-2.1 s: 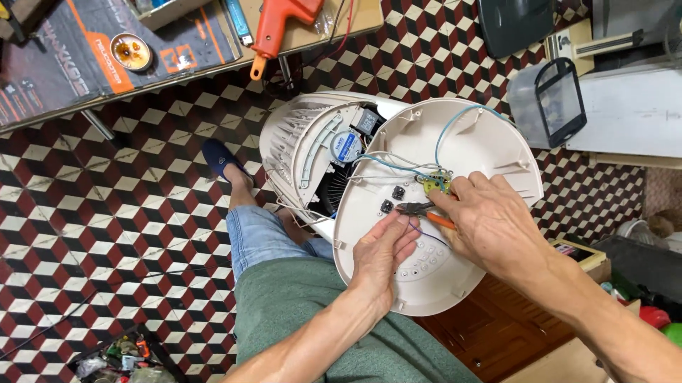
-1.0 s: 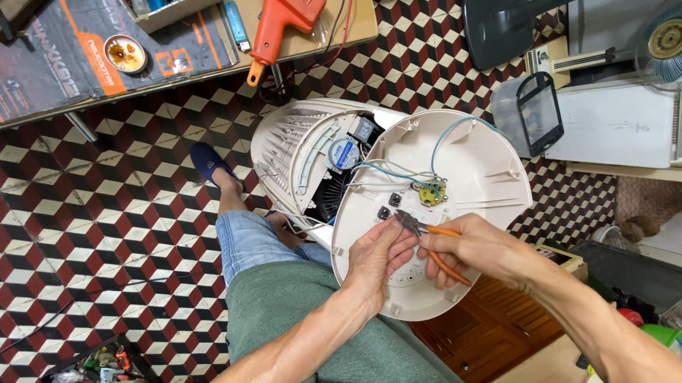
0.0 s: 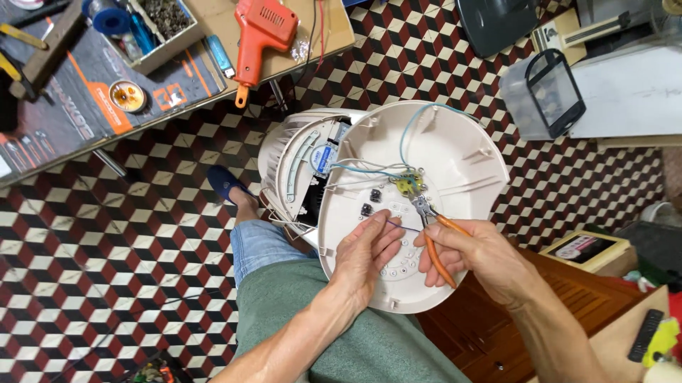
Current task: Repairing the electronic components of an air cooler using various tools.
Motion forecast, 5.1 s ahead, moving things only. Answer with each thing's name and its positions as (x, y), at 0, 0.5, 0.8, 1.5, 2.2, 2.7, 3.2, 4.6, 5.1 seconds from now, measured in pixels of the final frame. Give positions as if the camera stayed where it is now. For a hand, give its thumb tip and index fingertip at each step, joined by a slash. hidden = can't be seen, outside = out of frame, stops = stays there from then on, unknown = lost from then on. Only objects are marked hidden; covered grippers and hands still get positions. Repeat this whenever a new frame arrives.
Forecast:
orange-handled cutting pliers: (433, 226) (429, 239) (428, 239) (438, 241) (266, 123) (218, 48) stops
orange soldering gun: (262, 30) (262, 30) (262, 30) (262, 30) (262, 30) (279, 20) (298, 14) (472, 333) (456, 319)
white air cooler top cover: (410, 204) (415, 206) (413, 205) (420, 209) (428, 202) (437, 201) (445, 200) (429, 253) (428, 243)
short dark purple wire: (405, 227) (401, 228) (399, 227) (374, 244) hidden hidden hidden (352, 306) (349, 298)
left hand: (379, 218)/(389, 215) (372, 216)/(381, 213) (372, 216)/(381, 213) (368, 221)/(379, 218) (385, 236)/(388, 237) unknown
right hand: (433, 227)/(420, 247) (427, 239)/(410, 256) (427, 240)/(409, 257) (436, 246)/(413, 256) (267, 120)/(268, 135) (274, 56)/(288, 68) (278, 32)/(282, 48) (417, 328)/(411, 324) (404, 319)/(396, 314)

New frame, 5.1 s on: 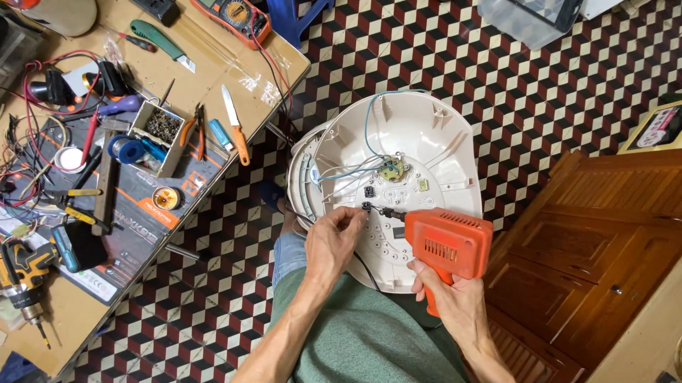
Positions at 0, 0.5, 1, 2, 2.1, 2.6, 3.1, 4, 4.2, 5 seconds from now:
orange soldering gun: (447, 245) (442, 239) (440, 237) stops

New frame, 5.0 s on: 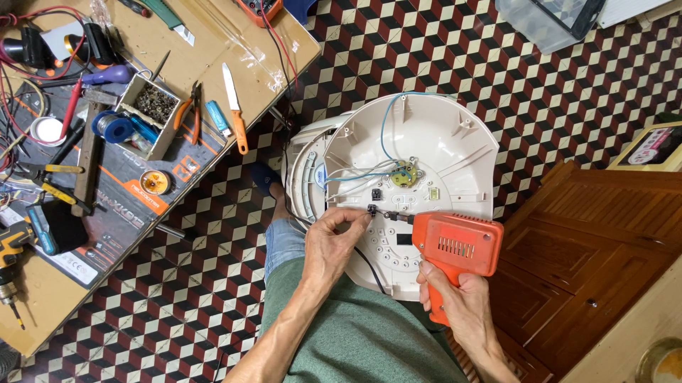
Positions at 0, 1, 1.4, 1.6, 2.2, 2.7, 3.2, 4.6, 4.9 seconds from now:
right hand: (426, 266)/(419, 281) (426, 265)/(419, 279) (426, 265)/(419, 279) (430, 265)/(418, 272) (434, 262)/(423, 259) (435, 263)/(424, 259) (435, 262)/(425, 254) (435, 265)/(423, 261) (434, 265)/(420, 263)

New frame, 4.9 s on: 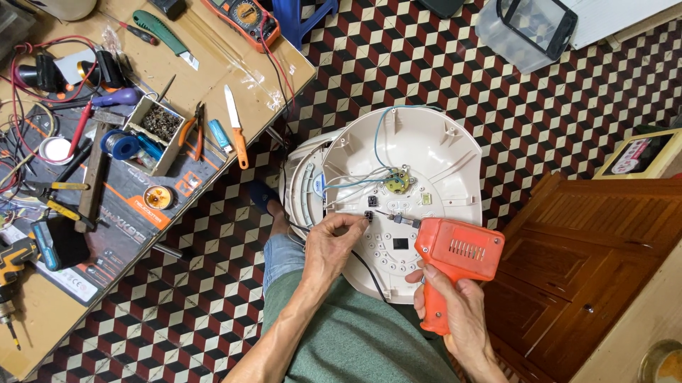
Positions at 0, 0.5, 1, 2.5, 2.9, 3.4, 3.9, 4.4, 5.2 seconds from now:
orange-handled cutting pliers: (195, 127) (195, 127) (195, 127) (195, 127) (195, 127) (210, 140) (188, 152) (279, 257) (422, 260)
orange soldering gun: (457, 252) (458, 255) (464, 260) (230, 72) (236, 92) stops
white air cooler top cover: (402, 203) (402, 203) (403, 204) (423, 200) (423, 200) (423, 200) (423, 200) (423, 200) (416, 225)
short dark purple wire: (370, 272) (370, 273) (371, 274) hidden (380, 233) (380, 233) (380, 233) (380, 233) (372, 247)
left hand: (365, 225)/(363, 223) (365, 225)/(364, 223) (365, 227)/(365, 226) (198, 254)/(203, 250) (199, 230)/(211, 233) (173, 226)/(198, 238) (187, 182)/(199, 180) (295, 259)/(304, 265) (370, 240)/(372, 244)
right hand: (430, 267)/(417, 267) (431, 270)/(419, 268) (438, 275)/(423, 270) (222, 76)/(226, 87) (259, 119)/(268, 134) (211, 145)/(218, 153) (220, 174)/(218, 181) (281, 282)/(283, 263) (413, 263)/(416, 280)

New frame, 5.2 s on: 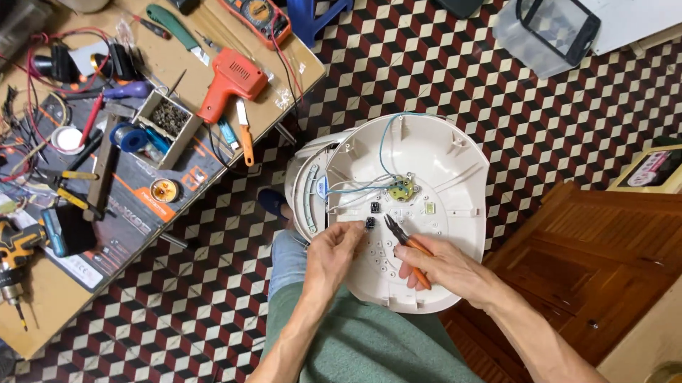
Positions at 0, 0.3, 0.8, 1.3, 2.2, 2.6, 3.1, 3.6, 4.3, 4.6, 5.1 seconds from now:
orange-handled cutting pliers: (409, 246) (403, 244) (397, 233) (396, 230) (505, 175) (492, 188) (488, 206) (433, 203) (443, 203) (474, 217) (453, 202)
white air cooler top cover: (407, 213) (410, 206) (414, 205) (413, 205) (397, 201) (389, 206) (391, 214) (374, 216) (376, 212) (385, 209) (374, 206)
short dark purple wire: (361, 232) (365, 231) (369, 233) (369, 232) (363, 225) (354, 224) (351, 220) (339, 225) stops
left hand: (359, 224)/(361, 229) (362, 230)/(367, 229) (368, 235)/(373, 229) (365, 234)/(371, 229) (368, 226)/(370, 232) (359, 226)/(359, 229) (351, 225)/(350, 221) (343, 224)/(343, 219) (343, 222)/(344, 217) (343, 223)/(345, 219) (341, 229)/(341, 216)
right hand: (400, 249)/(403, 267) (399, 245)/(398, 268) (396, 239)/(404, 264) (396, 237)/(412, 264) (472, 188)/(486, 185) (460, 198)/(477, 196) (440, 208)/(467, 207) (388, 208)/(428, 174) (418, 201)/(446, 192) (458, 205)/(468, 213) (448, 199)/(456, 206)

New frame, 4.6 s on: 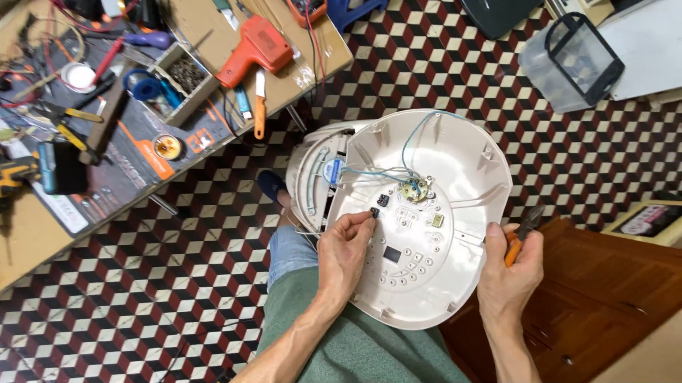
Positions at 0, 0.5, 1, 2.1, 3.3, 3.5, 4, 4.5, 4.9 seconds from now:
orange-handled cutting pliers: (518, 238) (502, 223) (498, 219) (396, 230) (400, 232) (401, 231) (398, 232) (413, 227) (421, 221)
white air cooler top cover: (420, 217) (405, 212) (403, 210) (395, 208) stops
short dark purple wire: (370, 220) (364, 221) (367, 225) (392, 253) (395, 247) stops
left hand: (372, 223)/(372, 220) (368, 229)/(367, 217) (370, 229)/(372, 219) (384, 225)/(391, 220) (389, 223)/(397, 222) (388, 222)/(398, 221) (387, 222)/(396, 221) (390, 225)/(397, 222) (383, 222)/(390, 221)
right hand: (492, 226)/(499, 236) (480, 219)/(485, 228) (481, 218)/(482, 224) (391, 228)/(398, 250) (396, 229)/(402, 248) (397, 228)/(403, 249) (393, 228)/(401, 248) (408, 224)/(406, 245) (397, 235)/(400, 231)

